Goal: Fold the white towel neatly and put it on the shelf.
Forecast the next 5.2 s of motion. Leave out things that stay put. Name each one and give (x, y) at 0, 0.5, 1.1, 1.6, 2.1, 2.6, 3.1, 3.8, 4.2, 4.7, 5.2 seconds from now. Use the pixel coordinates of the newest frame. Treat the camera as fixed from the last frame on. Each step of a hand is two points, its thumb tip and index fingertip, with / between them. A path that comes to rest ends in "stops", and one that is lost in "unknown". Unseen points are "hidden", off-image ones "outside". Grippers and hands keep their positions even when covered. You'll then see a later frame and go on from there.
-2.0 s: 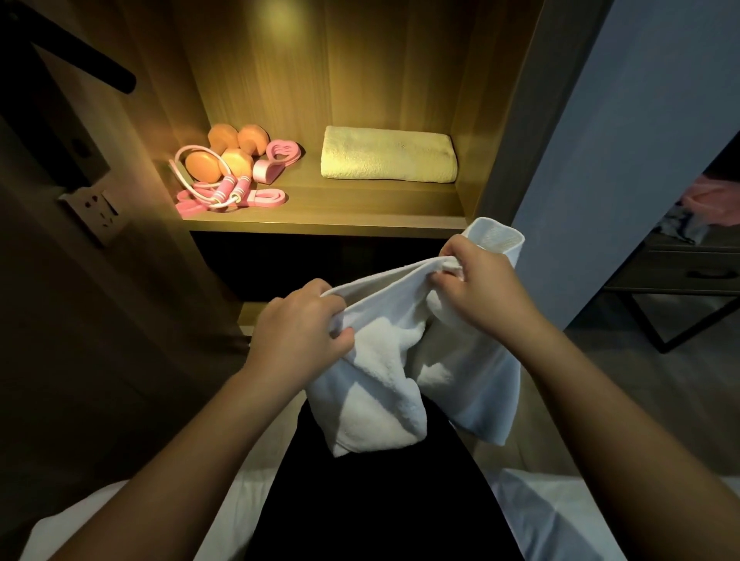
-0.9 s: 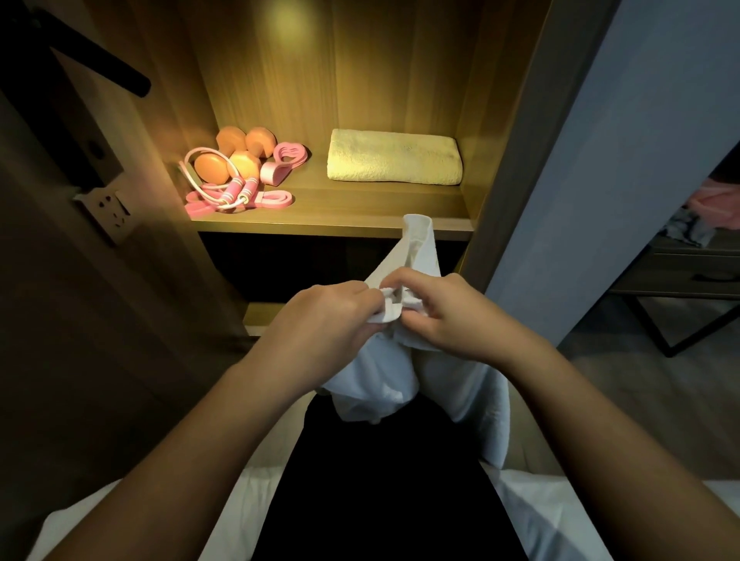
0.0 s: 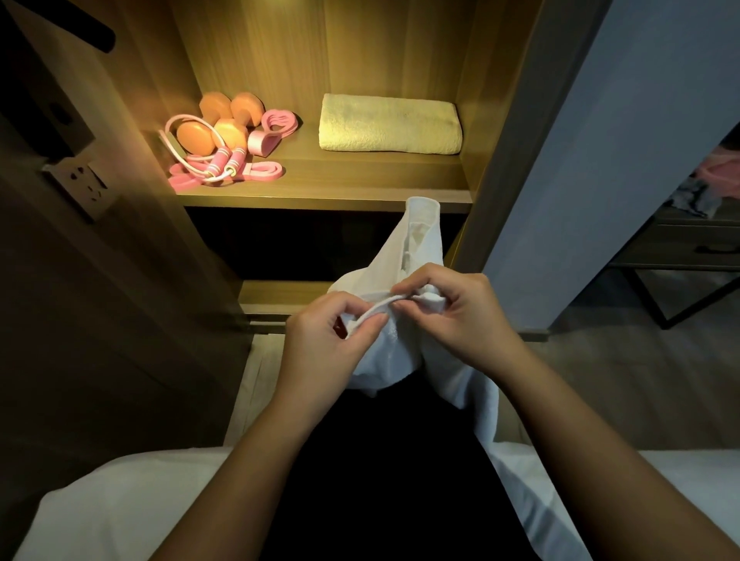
white towel with gold logo: (399, 324) (400, 314) (400, 305) (398, 304) (398, 304) (403, 304) (406, 306) (413, 325) (409, 282) (372, 199) (384, 254)
left hand: (382, 314)/(374, 314) (389, 326)/(382, 310) (381, 325)/(363, 289) (382, 321)/(382, 309) (377, 313)/(373, 317) (386, 311)/(377, 333) (384, 319)/(386, 324) (338, 297)/(358, 306) (231, 157)/(248, 164) (20, 36)/(47, 76) outside
right hand: (396, 301)/(393, 289) (398, 293)/(411, 295) (403, 282)/(417, 290) (401, 289)/(413, 301) (406, 301)/(407, 283) (411, 319)/(409, 299) (412, 318)/(412, 318) (432, 328)/(438, 342) (568, 186)/(564, 200) (682, 66)/(681, 98) outside

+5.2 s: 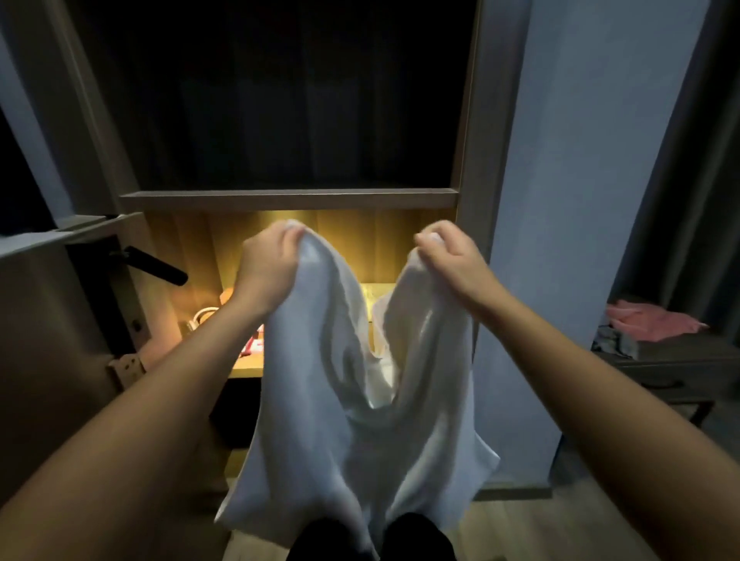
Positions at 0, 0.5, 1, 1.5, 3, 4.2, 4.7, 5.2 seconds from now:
white towel with gold logo: (364, 416) (371, 453) (372, 454) (347, 453) (361, 443) (373, 452) (378, 465) (379, 489)
left hand: (294, 223)/(304, 235) (361, 392)/(357, 387) (261, 544)/(266, 538) (318, 347)/(315, 329) (321, 328)/(326, 344) (356, 346)/(358, 364) (388, 381)/(385, 395) (299, 353)/(303, 343)
right hand: (415, 235)/(414, 243) (395, 318)/(394, 326) (404, 322)/(407, 328) (357, 339)/(366, 353) (427, 479)/(444, 478) (420, 444)/(422, 412) (397, 376)/(393, 379) (458, 331)/(463, 344)

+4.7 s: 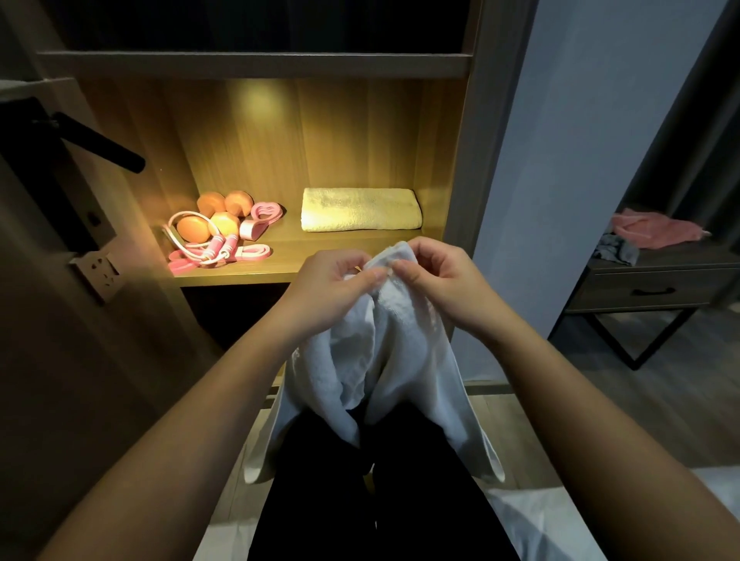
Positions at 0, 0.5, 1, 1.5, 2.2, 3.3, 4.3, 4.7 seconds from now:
white towel with gold logo: (372, 353) (373, 379) (351, 318) (349, 312) (358, 344) (357, 369) (360, 264) (375, 138)
left hand: (384, 267)/(381, 284) (283, 246)/(287, 236) (131, 238)/(129, 243) (110, 222)/(108, 231) (339, 247)/(335, 244) (345, 281)/(358, 280) (352, 145)/(348, 130) outside
right hand: (395, 262)/(390, 266) (463, 221)/(467, 237) (560, 210)/(557, 228) (571, 201)/(569, 216) (348, 242)/(351, 253) (349, 291)/(351, 286) (384, 71)/(381, 77) outside

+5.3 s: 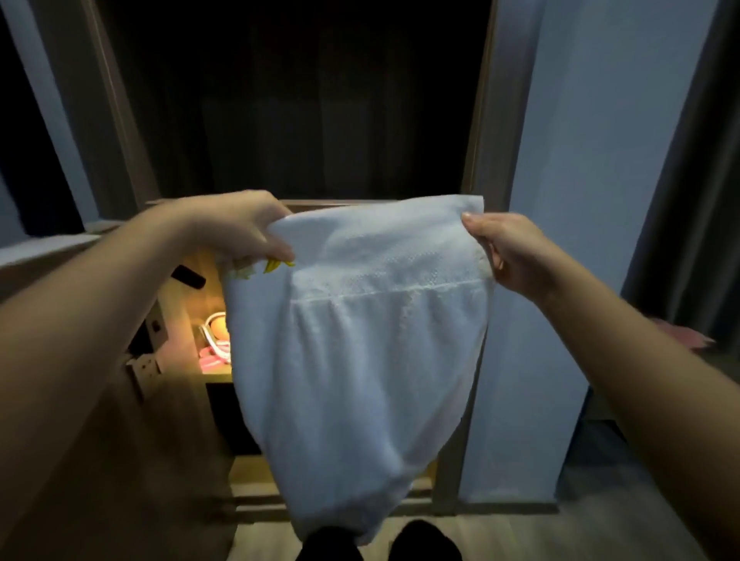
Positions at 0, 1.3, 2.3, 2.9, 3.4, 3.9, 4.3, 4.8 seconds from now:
white towel with gold logo: (358, 347) outside outside (398, 518) (393, 500) (397, 493) (395, 492) (377, 430)
left hand: (293, 259)/(293, 251) outside outside (301, 545)/(290, 536) (275, 484)/(273, 480) (262, 482)/(264, 473) (269, 476)/(267, 466) (253, 394)/(261, 379)
right hand: (462, 220)/(454, 236) (449, 530)/(453, 533) (453, 536)/(452, 532) (492, 454)/(486, 452) (505, 435)/(495, 437) (513, 425)/(499, 426) (509, 427)/(495, 437) (481, 340)/(473, 348)

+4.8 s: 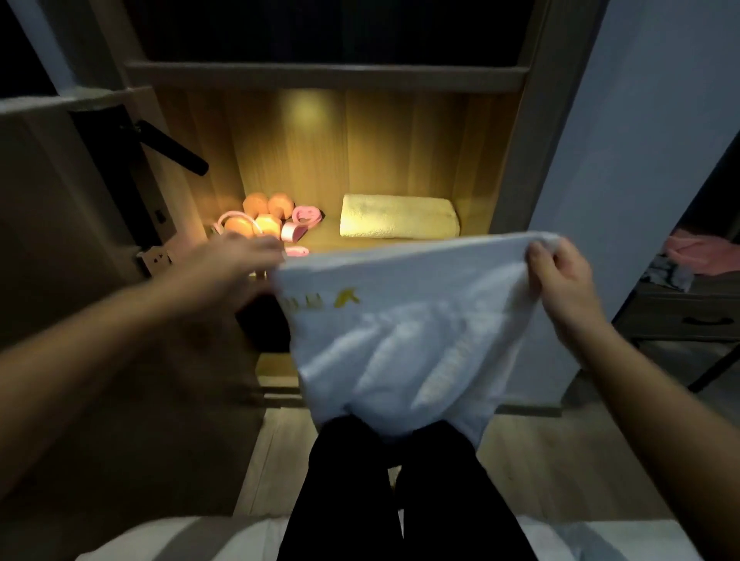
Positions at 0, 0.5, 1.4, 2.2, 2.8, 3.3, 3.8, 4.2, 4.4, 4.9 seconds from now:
white towel with gold logo: (402, 333) (409, 256) (465, 275) (442, 258) (448, 250) (439, 237) (446, 226) (434, 241) (414, 217) (390, 238)
left hand: (267, 291)/(275, 276) (298, 118)/(287, 117) (347, 213)/(349, 205) (314, 188)/(327, 170) (319, 183)/(329, 159) (307, 155)/(333, 125) (314, 136)/(332, 134) (307, 118)/(297, 115) (294, 31)/(289, 10) (274, 63)/(272, 81)
right hand: (531, 241)/(521, 250) (526, 99)/(530, 111) (530, 74)/(522, 86) (536, 64)/(526, 84) (540, 65)/(530, 89) (533, 45)/(521, 69) (548, 31)/(536, 57) (535, 28)/(524, 56) outside/(543, 30) (504, 90)/(505, 107)

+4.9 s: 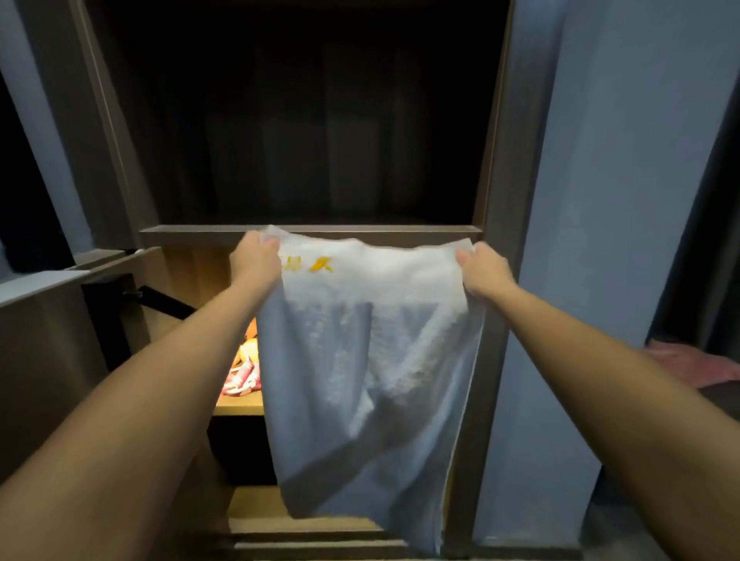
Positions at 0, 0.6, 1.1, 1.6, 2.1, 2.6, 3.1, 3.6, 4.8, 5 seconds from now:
white towel with gold logo: (370, 382) (382, 354) (374, 398) (389, 390) (374, 406) outside hidden outside outside outside
left hand: (267, 238)/(265, 247) (263, 188)/(271, 194) (283, 245)/(287, 257) (277, 243)/(282, 257) (256, 282)/(265, 297) (145, 459)/(180, 459) unknown
right hand: (462, 251)/(466, 261) (486, 189)/(483, 202) (469, 256)/(469, 265) (466, 241)/(467, 254) (484, 284)/(479, 287) (595, 456)/(562, 438) unknown

